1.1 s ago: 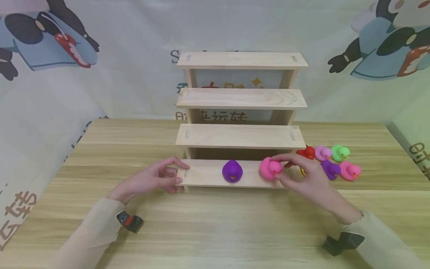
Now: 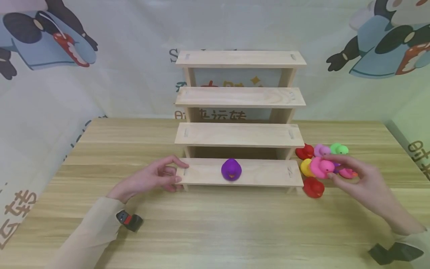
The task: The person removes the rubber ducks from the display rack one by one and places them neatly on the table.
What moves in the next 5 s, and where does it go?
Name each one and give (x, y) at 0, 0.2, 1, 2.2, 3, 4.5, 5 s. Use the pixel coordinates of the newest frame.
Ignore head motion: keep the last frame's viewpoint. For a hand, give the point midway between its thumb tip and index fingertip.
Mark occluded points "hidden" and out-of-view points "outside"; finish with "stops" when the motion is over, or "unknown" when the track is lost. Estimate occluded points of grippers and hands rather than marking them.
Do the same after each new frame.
pink rubber duck: (322, 167) (329, 168) (335, 183) (334, 187) stops
right hand: (314, 165) (321, 168) (326, 183) (328, 181) (310, 171) (241, 169) (225, 168)

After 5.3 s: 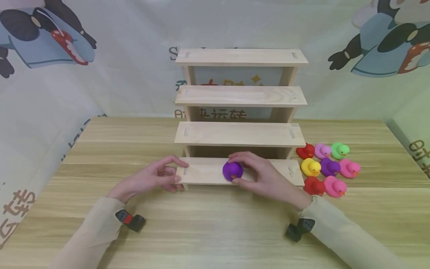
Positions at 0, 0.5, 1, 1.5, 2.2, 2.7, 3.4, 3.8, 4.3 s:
purple rubber duck: (232, 171) (238, 173) (243, 173) (258, 173) (279, 170) (299, 167) (331, 169) (346, 170) (359, 175)
right hand: (225, 169) (231, 170) (233, 171) (248, 171) (268, 168) (286, 168) (316, 170) (329, 168) (342, 170)

